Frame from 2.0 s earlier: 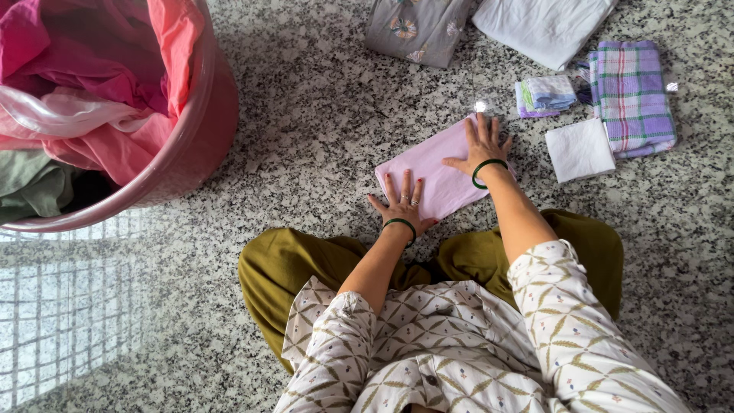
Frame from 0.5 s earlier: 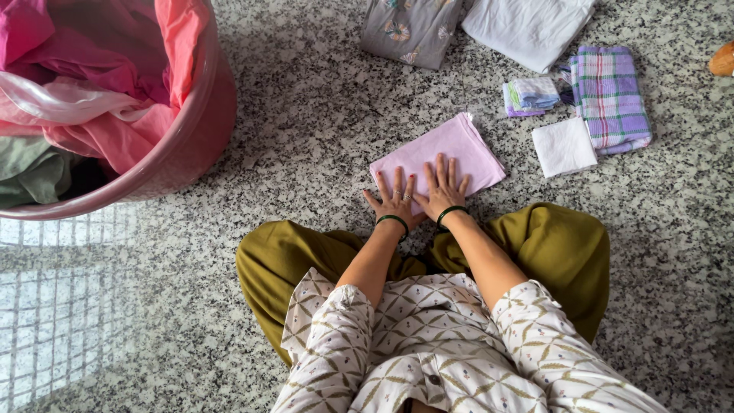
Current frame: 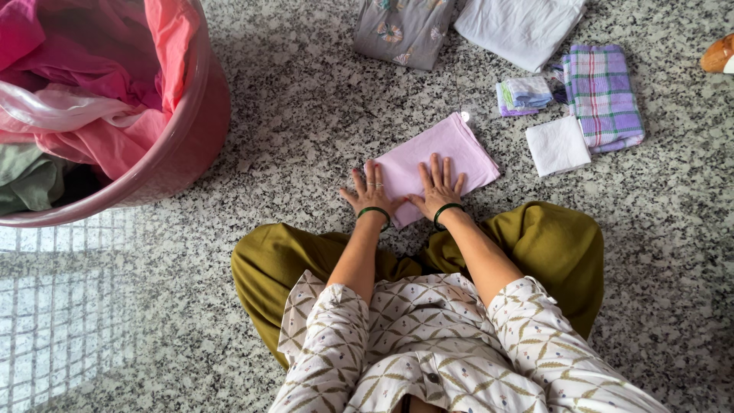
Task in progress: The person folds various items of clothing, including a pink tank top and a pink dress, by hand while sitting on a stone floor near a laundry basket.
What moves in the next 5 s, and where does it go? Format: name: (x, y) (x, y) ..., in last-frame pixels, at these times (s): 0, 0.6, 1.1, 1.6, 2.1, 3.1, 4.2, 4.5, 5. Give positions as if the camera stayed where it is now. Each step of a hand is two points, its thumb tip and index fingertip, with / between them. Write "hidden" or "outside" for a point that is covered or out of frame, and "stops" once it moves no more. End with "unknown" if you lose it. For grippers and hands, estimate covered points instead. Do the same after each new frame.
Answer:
left hand: (408, 198)/(375, 165) (373, 175)/(365, 170) (369, 178)/(369, 166) (361, 172)/(364, 167) (356, 174)/(361, 170) (412, 184)/(419, 162) (425, 193)/(415, 168) stops
right hand: (408, 195)/(422, 163) (407, 196)/(422, 163) (406, 197)/(422, 164) (407, 197)/(423, 163) (407, 196)/(421, 163) (415, 193)/(423, 160) (423, 194)/(423, 163) stops

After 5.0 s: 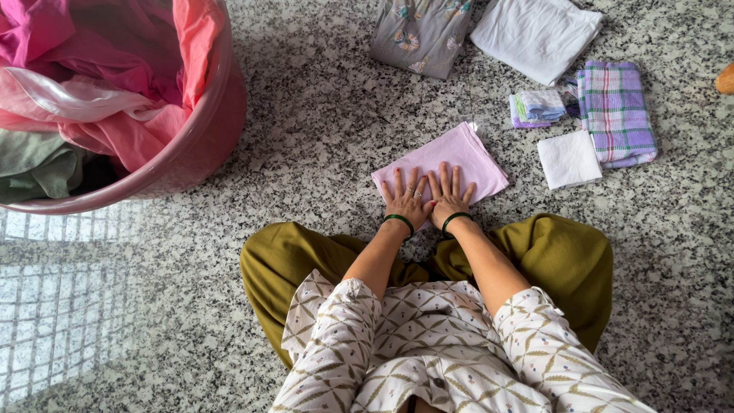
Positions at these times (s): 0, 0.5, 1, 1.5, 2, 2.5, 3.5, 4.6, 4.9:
folded light pink garment: (440, 174) (440, 174) (440, 174) (440, 174) (441, 176) (436, 176) (449, 161) (431, 164) (431, 164)
left hand: (434, 201)/(424, 176) (437, 230)/(422, 177) (436, 228)/(423, 180) (436, 233)/(422, 182) (412, 189)/(384, 159) (409, 204)/(389, 210) (380, 161)/(396, 160) (409, 173)/(403, 149) (414, 190)/(403, 160)
right hand: (429, 203)/(432, 170) (442, 185)/(476, 161) (407, 192)/(416, 161) (430, 167)/(449, 134) (473, 178)/(501, 160) (473, 171)/(492, 167) (524, 136)/(518, 140) (417, 172)/(425, 143) (422, 178)/(433, 150)

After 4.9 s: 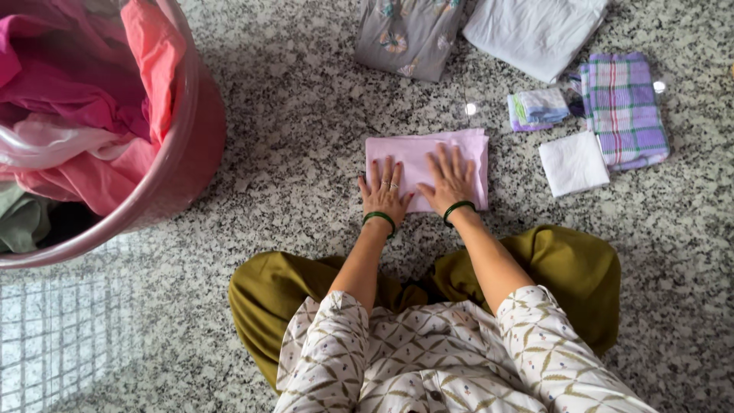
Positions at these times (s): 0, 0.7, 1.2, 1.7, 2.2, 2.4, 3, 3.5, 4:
folded light pink garment: (427, 171) (428, 168) (435, 171) (443, 168) (461, 164) (474, 162) (532, 163) (662, 184) (651, 203)
left hand: (411, 195)/(398, 164) (397, 189)/(376, 166) (405, 196)/(402, 199) (407, 198)/(408, 199) (388, 189)/(389, 191) (389, 193)/(389, 190) (385, 196)/(384, 194) stops
right hand: (419, 183)/(429, 152) (462, 178)/(487, 152) (478, 168)/(502, 167) (423, 191)/(424, 186) (462, 180)/(464, 171) (485, 173)/(484, 163) (550, 175)/(545, 173) (670, 202)/(684, 189) (604, 230)/(614, 237)

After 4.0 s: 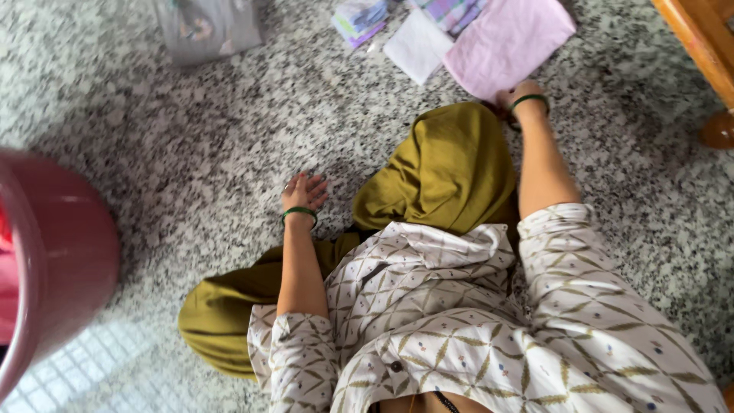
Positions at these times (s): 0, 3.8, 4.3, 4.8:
coral drawstring pants: (3, 224) (152, 135) (231, 131) (279, 128)
left hand: (301, 173)/(305, 171) (56, 288)/(51, 294) unknown
right hand: (493, 89)/(506, 90) (244, 65)/(214, 53) unknown

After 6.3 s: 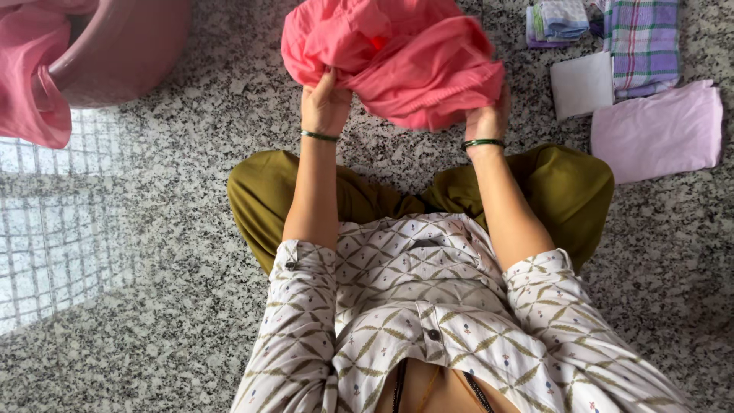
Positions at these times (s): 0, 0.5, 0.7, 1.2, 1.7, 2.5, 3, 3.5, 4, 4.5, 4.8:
coral drawstring pants: (396, 60) (414, 75) (418, 79) (420, 78) (425, 100) (421, 99) (412, 97) (410, 98) (425, 98) (438, 96) (438, 98)
left hand: (332, 72)/(332, 64) (401, 134)/(405, 126) (422, 154)/(428, 134) (388, 114)/(372, 98) (419, 165)/(430, 153) (290, 83)/(294, 67) (264, 79)/(257, 69) (285, 77)/(280, 63) (291, 77)/(286, 68) (305, 80)/(292, 80) (304, 91)/(303, 86)
right hand: (470, 93)/(479, 75) (453, 105)/(464, 85) (432, 121)/(451, 94) (392, 165)/(390, 148) (439, 120)/(438, 108) (522, 85)/(536, 90) (490, 91)/(498, 86) (459, 111)/(458, 108) (550, 82)/(550, 76) (562, 81)/(565, 75) (537, 96)/(531, 83)

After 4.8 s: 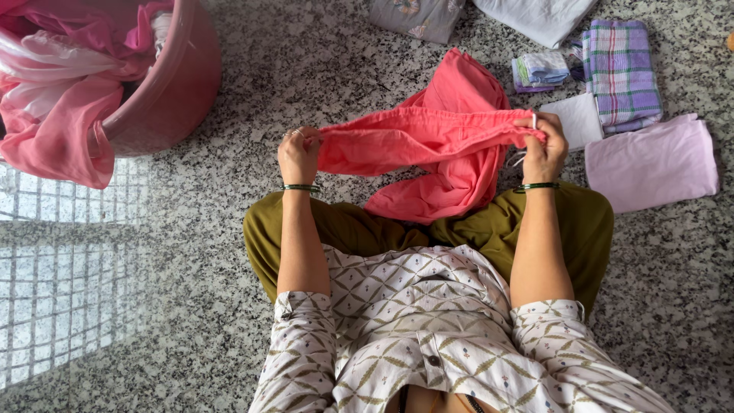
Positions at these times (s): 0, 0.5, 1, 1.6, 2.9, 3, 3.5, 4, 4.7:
coral drawstring pants: (436, 138) (432, 137) (430, 140) (441, 143) (414, 144) (414, 144) (427, 146) (415, 145) (410, 140)
left hand: (316, 138)/(315, 134) (304, 139)/(303, 131) (282, 131)/(288, 125) (278, 130)/(286, 126) (244, 124)/(241, 131) (245, 124)/(241, 130) (260, 134)/(265, 133) (237, 142)/(240, 133) (240, 147)/(243, 139)
right hand: (530, 134)/(522, 123) (554, 122)/(527, 123) (500, 137)/(505, 125) (544, 119)/(544, 123) (443, 180)/(447, 160) (444, 172)/(449, 158) (512, 127)/(515, 123) (588, 126)/(590, 120) (426, 178)/(420, 170)

